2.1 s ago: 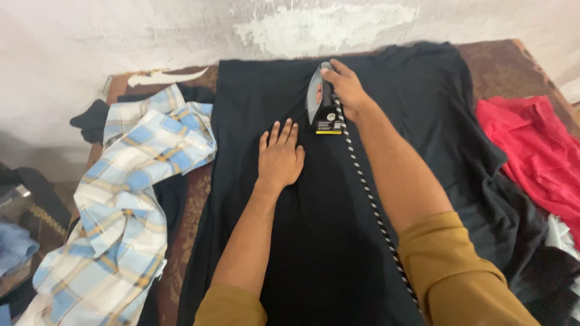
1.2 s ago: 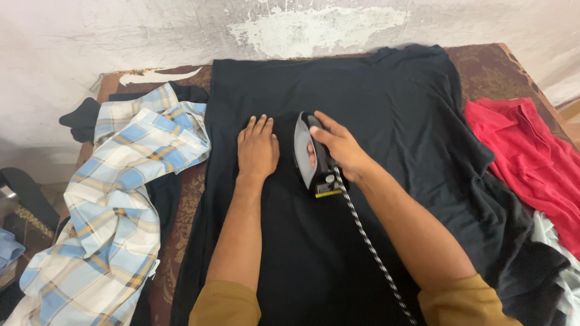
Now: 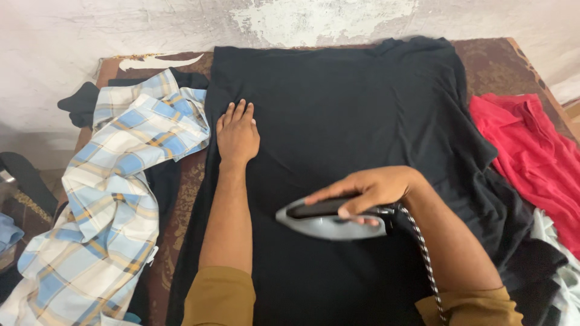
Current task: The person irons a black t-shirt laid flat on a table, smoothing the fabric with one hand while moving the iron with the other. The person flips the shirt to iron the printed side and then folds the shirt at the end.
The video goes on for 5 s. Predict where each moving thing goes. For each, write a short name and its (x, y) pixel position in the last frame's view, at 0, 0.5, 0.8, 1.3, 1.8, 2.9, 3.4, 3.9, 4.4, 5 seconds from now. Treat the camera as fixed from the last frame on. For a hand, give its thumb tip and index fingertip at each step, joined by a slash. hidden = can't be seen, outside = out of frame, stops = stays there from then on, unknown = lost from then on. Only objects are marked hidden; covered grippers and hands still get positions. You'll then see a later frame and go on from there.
grey and black clothes iron: (333, 220) (342, 188) (344, 179) (341, 169) (413, 135) (412, 134) (370, 188) (370, 161) (367, 155) (336, 168)
left hand: (253, 122)/(250, 105) (252, 121)/(245, 107) (265, 123)/(243, 105) (265, 122)/(243, 104) (265, 124)/(243, 104) (319, 151)/(318, 126) (290, 137)/(290, 116) (290, 135)/(290, 114) stops
right hand: (342, 216)/(308, 202) (344, 177)/(321, 159) (342, 165)/(324, 146) (340, 150)/(331, 133) (427, 106)/(429, 97) (423, 109)/(422, 98) (374, 176)/(350, 163) (370, 144)/(358, 128) (372, 129)/(360, 119) (339, 147)/(330, 131)

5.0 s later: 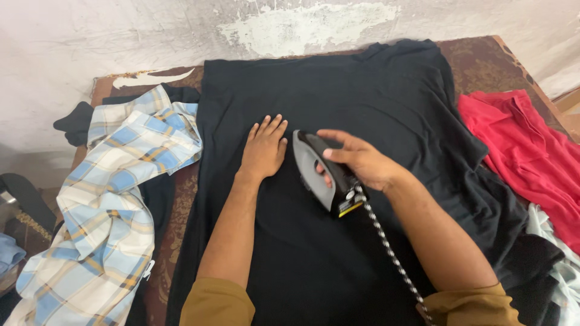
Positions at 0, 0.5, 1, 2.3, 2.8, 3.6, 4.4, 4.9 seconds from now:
grey and black clothes iron: (326, 172) (349, 142) (311, 165) (277, 128) (277, 130) (264, 140) (268, 138) (253, 151)
black t-shirt: (337, 187) (337, 187) (337, 187) (337, 187) (337, 187) (336, 173) (338, 167) (334, 178)
blue and white plaid shirt: (107, 201) (107, 201) (107, 201) (108, 217) (116, 201) stops
left hand: (284, 139)/(283, 121) (280, 138)/(282, 121) (270, 134)/(274, 122) (183, 116)/(172, 104) (204, 116)/(196, 113) (220, 77)/(218, 68) (219, 81)/(218, 68) (220, 115)/(216, 100)
right hand: (328, 152)/(319, 136) (358, 117)/(356, 109) (315, 143)/(306, 130) (279, 102)/(278, 93) (279, 103)/(278, 93) (263, 115)/(256, 106) (266, 113)/(260, 105) (251, 123)/(245, 115)

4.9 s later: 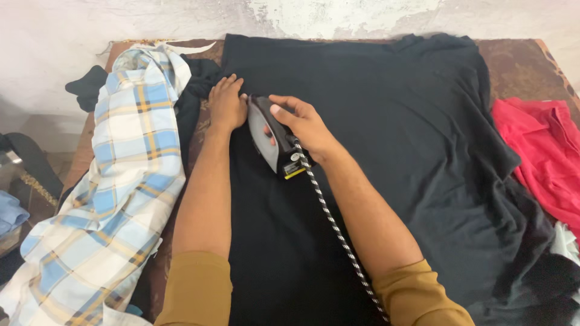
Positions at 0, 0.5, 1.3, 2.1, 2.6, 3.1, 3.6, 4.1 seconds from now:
grey and black clothes iron: (274, 136) (266, 132) (267, 118) (373, 118) (420, 120) (394, 122) (370, 116) (382, 114)
left hand: (242, 95)/(240, 79) (228, 81)/(224, 68) (221, 75)/(226, 69) (260, 106)/(241, 80) (265, 105)/(251, 76) (336, 136)/(325, 101) (337, 144)/(322, 100) (336, 146)/(319, 98)
right hand: (276, 106)/(270, 98) (264, 103)/(260, 94) (265, 89)/(258, 83) (385, 89)/(378, 83) (441, 92)/(439, 85) (400, 100)/(398, 87) (376, 93)/(376, 79) (392, 98)/(393, 79)

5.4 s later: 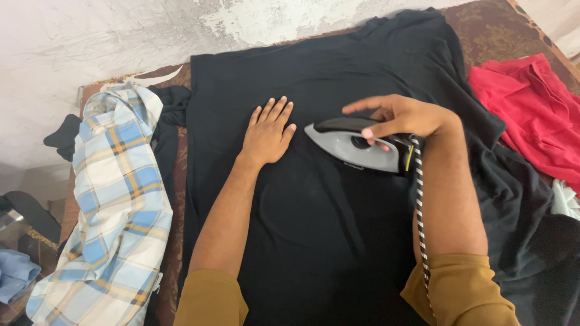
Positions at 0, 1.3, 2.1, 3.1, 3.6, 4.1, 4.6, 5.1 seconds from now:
grey and black clothes iron: (361, 145) (329, 172) (329, 218) (359, 163) (385, 180) stops
red garment: (531, 110) (531, 110) (531, 110) (531, 110) (531, 110) (531, 110) (570, 118) (549, 104)
left hand: (292, 127)/(289, 104) (288, 120)/(289, 105) (287, 172)/(277, 142) (276, 165)/(273, 140) stops
right hand: (366, 138)/(344, 116) (332, 170)/(309, 154) (336, 224)/(309, 209) (357, 150)/(352, 129) (380, 166)/(371, 139) (477, 124)/(498, 114) (500, 99)/(519, 96) (479, 65)/(489, 71)

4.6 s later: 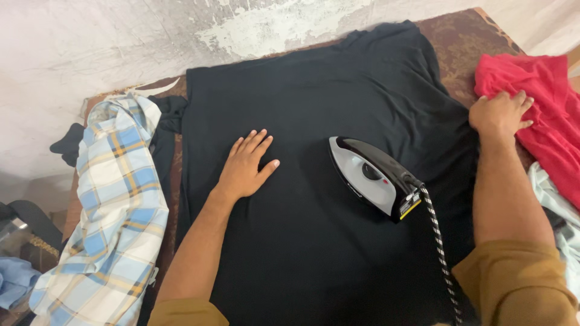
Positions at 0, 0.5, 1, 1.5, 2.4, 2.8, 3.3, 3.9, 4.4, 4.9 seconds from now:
grey and black clothes iron: (374, 176) (374, 176) (374, 176) (374, 176) (374, 176) (373, 175) (351, 108) (370, 122) (395, 120) (387, 111)
black t-shirt: (328, 185) (328, 181) (328, 177) (328, 175) (325, 163) stops
red garment: (542, 109) (514, 86) stops
left hand: (276, 161)/(268, 137) (275, 161)/(267, 136) (275, 159)/(267, 134) (276, 158)/(268, 133) (274, 159)/(267, 134) (277, 159)/(270, 134) (276, 159)/(269, 134) (295, 109)/(287, 106) (335, 62)/(332, 56) (336, 74)/(329, 66)
right hand: (479, 96)/(498, 93) (459, 66)/(470, 71) (430, 85)/(438, 73) (404, 63)/(406, 66) (366, 63)/(382, 40) (367, 163)/(348, 136) (346, 72)/(347, 72) (378, 107)/(362, 90) (403, 103)/(387, 88) (390, 92)/(377, 78)

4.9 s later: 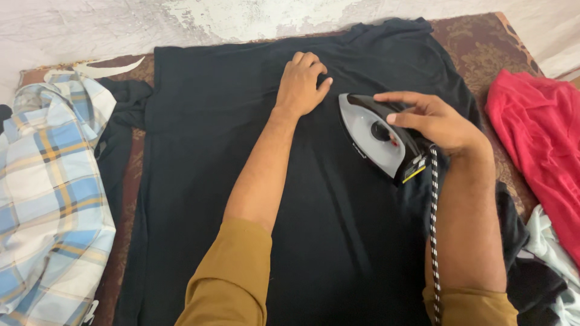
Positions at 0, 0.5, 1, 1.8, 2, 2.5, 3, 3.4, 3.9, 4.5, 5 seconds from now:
grey and black clothes iron: (383, 136) (411, 132) (450, 129) (407, 109) (393, 116) (406, 107) (446, 123) (419, 153) (386, 177) (368, 203) (356, 199)
left hand: (329, 81)/(323, 71) (348, 108)/(318, 75) (350, 113)/(349, 80) (365, 122)/(366, 108) (356, 118)/(353, 94) (354, 116)/(351, 94) (355, 114)/(351, 93) (351, 111)/(351, 89) (353, 117)/(351, 90) (338, 144)/(339, 109) (316, 138)/(308, 109)
right hand: (392, 119)/(378, 99) (423, 114)/(419, 93) (465, 110)/(465, 94) (425, 93)/(423, 71) (413, 98)/(404, 79) (425, 85)/(419, 69) (469, 104)/(461, 87) (448, 156)/(429, 123) (410, 174)/(382, 152) (396, 210)/(362, 190) (370, 202)/(344, 169)

